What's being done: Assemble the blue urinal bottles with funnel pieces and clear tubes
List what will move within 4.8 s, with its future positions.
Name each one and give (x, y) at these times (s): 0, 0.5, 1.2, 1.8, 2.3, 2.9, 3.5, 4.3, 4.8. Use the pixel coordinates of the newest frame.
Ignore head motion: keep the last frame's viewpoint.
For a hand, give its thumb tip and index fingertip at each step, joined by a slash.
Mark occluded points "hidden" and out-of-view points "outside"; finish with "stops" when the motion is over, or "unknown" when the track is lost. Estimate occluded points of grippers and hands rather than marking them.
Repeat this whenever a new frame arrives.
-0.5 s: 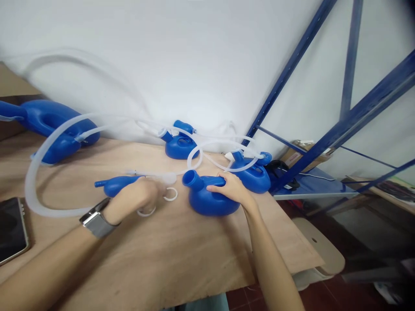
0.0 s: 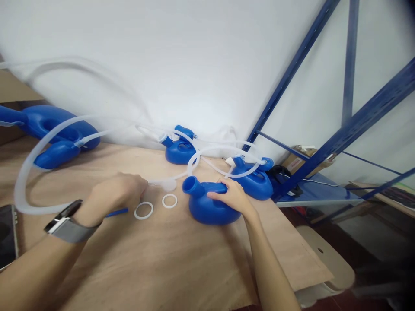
blue urinal bottle: (213, 204) (212, 205) (210, 210) (211, 209) (227, 200) stops
blue funnel piece with hook: (115, 208) (115, 208) (115, 208) (115, 208) (131, 185) (150, 188) (149, 197) (115, 179) (151, 225)
white plastic ring: (169, 200) (169, 200) (169, 200) (169, 200) (169, 200) (170, 190) (165, 198) (121, 170) (170, 217)
white plastic ring: (144, 210) (154, 207) (189, 189) (189, 190) (199, 176) stops
small translucent lid: (169, 185) (169, 185) (169, 185) (169, 185) (169, 185) (169, 185) (169, 185) (165, 178) (174, 211)
left hand: (133, 208)/(140, 200) (155, 206)/(162, 199) (196, 194)/(196, 184) (198, 195)/(200, 176) (141, 189)/(136, 178) (158, 200)/(159, 179) (160, 207)/(161, 184) (124, 182)/(113, 165) (168, 214)/(168, 209)
right hand: (207, 193)/(215, 189) (207, 193)/(215, 188) (202, 199)/(213, 191) (203, 200)/(213, 190) (170, 213)/(171, 202) (171, 192)/(171, 188) (164, 195)/(161, 179) (162, 179)/(161, 171) (170, 217)/(162, 199)

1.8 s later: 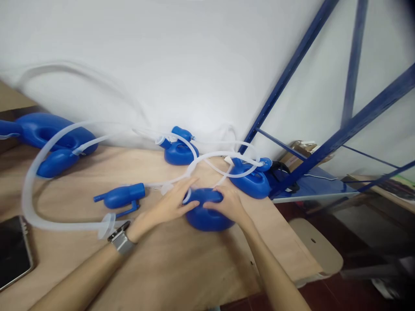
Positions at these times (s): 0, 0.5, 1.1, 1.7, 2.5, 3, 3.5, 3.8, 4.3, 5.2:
blue urinal bottle: (209, 211) (223, 202) stops
blue funnel piece with hook: (123, 197) (130, 191) (147, 196) (146, 205) (112, 190) (150, 233) (172, 217) (183, 175) (156, 157) (153, 171)
white plastic ring: (169, 203) (169, 203) (168, 195) (163, 204) (119, 179) (168, 222) hidden hidden hidden (172, 169)
white plastic ring: (187, 196) (196, 181) (196, 181) (196, 181) (196, 181) (196, 181) (196, 181) hidden hidden hidden
small translucent lid: (167, 188) (167, 188) (167, 188) (167, 188) (162, 182) (170, 218) (191, 195) (207, 174) (185, 154) (175, 168)
left hand: (195, 201)/(197, 181) (140, 193)/(135, 182) (157, 207)/(157, 186) (159, 214)/(159, 192) (123, 192)/(111, 175) (167, 222)/(167, 215) (182, 188)/(190, 199) (181, 163)/(184, 156) (163, 151)/(165, 146) (162, 159)/(163, 159)
right hand: (201, 203)/(211, 192) (170, 217)/(170, 206) (169, 199)/(169, 195) (162, 203)/(159, 185) (160, 184)/(159, 175) (168, 227)/(161, 209) (191, 196)/(184, 189) (201, 170)/(197, 159) (174, 150)/(174, 153) (183, 178)/(177, 165)

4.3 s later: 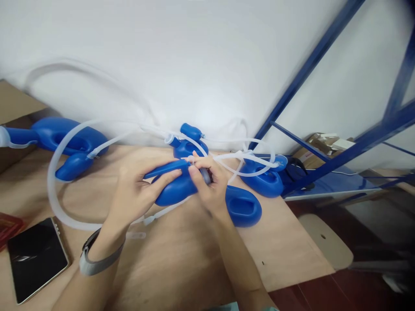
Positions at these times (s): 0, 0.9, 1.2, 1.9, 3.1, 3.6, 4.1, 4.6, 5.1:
blue urinal bottle: (241, 206) (241, 206) (229, 205) (226, 210) (220, 215) (221, 219) (221, 219) (220, 225) (224, 229)
blue funnel piece with hook: (176, 183) (169, 184) (151, 191) (151, 183) stops
clear corrugated tube with cap: (60, 149) (60, 149) (60, 149) (63, 161) (115, 157) (112, 162) (109, 154) (110, 157) (100, 157)
white plastic ring: hidden (188, 182) (168, 188) (168, 182) stops
small translucent lid: (204, 175) (190, 181) (170, 189) (170, 183) stops
left hand: (179, 167)/(180, 159) (176, 170)/(176, 167) (160, 176)/(154, 180) (130, 231)/(138, 207) (205, 207)/(202, 182) (201, 197)/(206, 201) (200, 193)/(201, 199) (205, 211)/(208, 212) (211, 210)/(208, 211)
right hand: (190, 166)/(190, 168) (199, 190)/(192, 174) (235, 197)/(234, 186) (232, 203)/(233, 189) (226, 208)/(224, 196) (223, 205)/(227, 204) (221, 204)/(225, 205) (218, 208)/(222, 206) (208, 212)/(217, 213)

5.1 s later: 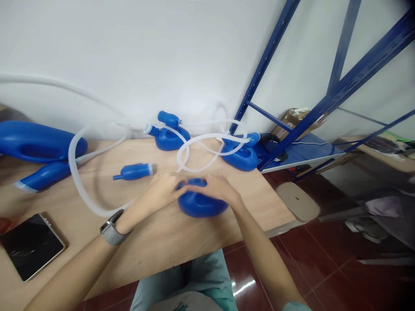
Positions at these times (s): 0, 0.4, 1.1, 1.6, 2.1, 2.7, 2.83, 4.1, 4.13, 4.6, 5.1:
blue urinal bottle: (202, 200) (201, 200) (200, 201) (200, 201) (222, 193) (219, 190) stops
blue funnel piece with hook: (135, 171) (135, 171) (135, 171) (135, 171) (135, 171) (135, 171) (135, 171) (143, 173) (143, 173) (154, 167) (155, 172)
clear corrugated tube with cap: (72, 149) (80, 148) (79, 148) (79, 148) (78, 155) (90, 146) (90, 146) (83, 148) (83, 148) (91, 150) (88, 153)
small translucent lid: (152, 168) (152, 168) (152, 168) (152, 168) (152, 168) (152, 168) (152, 168) hidden hidden hidden (151, 159)
left hand: (187, 184)/(186, 187) (183, 183)/(179, 189) (183, 186)/(177, 191) (182, 182)/(178, 183) (128, 190)/(129, 189) (108, 183)/(109, 178) (119, 178)/(111, 170) (137, 189)/(133, 170) (136, 191)/(134, 171) (140, 167)/(138, 167) (156, 171)/(154, 170)
right hand: (186, 187)/(197, 188) (185, 187)/(196, 188) (185, 189)/(196, 191) (183, 186)/(198, 191) (213, 178)/(221, 181) (214, 172)/(221, 177) (214, 171)/(221, 176) (145, 182)/(140, 173) (146, 180)/(142, 171) (154, 180)/(151, 175) (162, 178)/(156, 170)

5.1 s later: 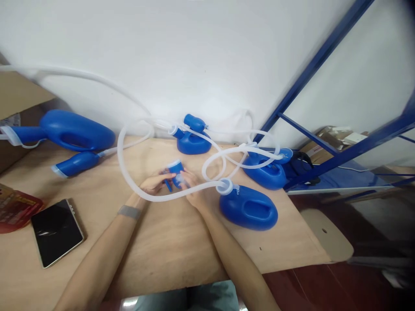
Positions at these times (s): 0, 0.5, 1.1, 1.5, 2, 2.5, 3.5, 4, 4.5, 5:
blue funnel piece with hook: (176, 175) (163, 160) (159, 162) (159, 165) (162, 167) (163, 171) (173, 174) (173, 175) (168, 178) (164, 170)
clear corrugated tube with cap: (120, 149) (115, 153) (102, 161) (103, 165) (102, 168) (104, 171) (101, 184) (92, 194) (79, 203) (83, 201)
white plastic ring: (174, 165) (147, 155) (143, 153) (144, 155) (148, 159) (147, 165) hidden hidden hidden hidden
small translucent lid: (174, 162) (145, 155) (140, 152) (142, 155) (145, 158) (145, 165) hidden hidden hidden hidden
left hand: (177, 175)/(174, 173) (163, 162)/(156, 151) (161, 162)/(155, 145) (162, 165)/(159, 148) (159, 173)/(162, 148) (162, 177)/(163, 163) (180, 183)/(170, 167) (182, 182)/(172, 169) (177, 170)/(163, 167) (164, 154)/(158, 158)
right hand: (182, 183)/(177, 174) (189, 179)/(186, 169) (189, 179)/(185, 168) (188, 181)/(183, 172) (186, 186)/(185, 178) (190, 182)/(186, 178) (199, 175)/(196, 187) (198, 176)/(192, 187) (186, 180)/(181, 177) (189, 175)/(185, 171)

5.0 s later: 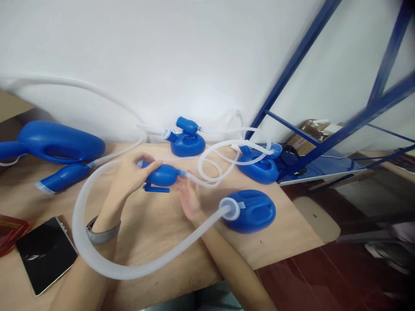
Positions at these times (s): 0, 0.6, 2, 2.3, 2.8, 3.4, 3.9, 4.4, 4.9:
blue urinal bottle: (249, 211) (249, 211) (249, 211) (249, 211) (249, 211) (232, 212) (202, 211) (195, 215) (200, 217)
blue funnel piece with hook: (161, 175) (162, 177) (164, 179) (163, 178) (166, 185) (139, 176) (199, 190) (213, 187) (203, 180)
clear corrugated tube with cap: (78, 216) (74, 219) (78, 211) (78, 211) (74, 224) (154, 292) (51, 220) (29, 249) (42, 244)
white plastic ring: hidden hidden hidden hidden hidden (111, 175) (176, 189) (195, 185) (185, 177)
small translucent lid: hidden hidden hidden hidden hidden (109, 175) (174, 189) (193, 185) (183, 177)
left hand: (161, 158)/(154, 163) (163, 159)/(157, 164) (167, 164)/(152, 170) (166, 164)/(152, 170) (169, 177)/(163, 167) (143, 185)/(137, 168) (199, 199)/(193, 175) (215, 197)/(210, 176) (203, 183)/(195, 164)
right hand: (187, 177)/(183, 174) (186, 178)/(186, 176) (183, 178)/(184, 175) (182, 179)/(183, 175) (215, 276)/(200, 256) (253, 194)/(244, 189) (225, 183)/(222, 177) (215, 184)/(209, 182) (214, 220)/(218, 189)

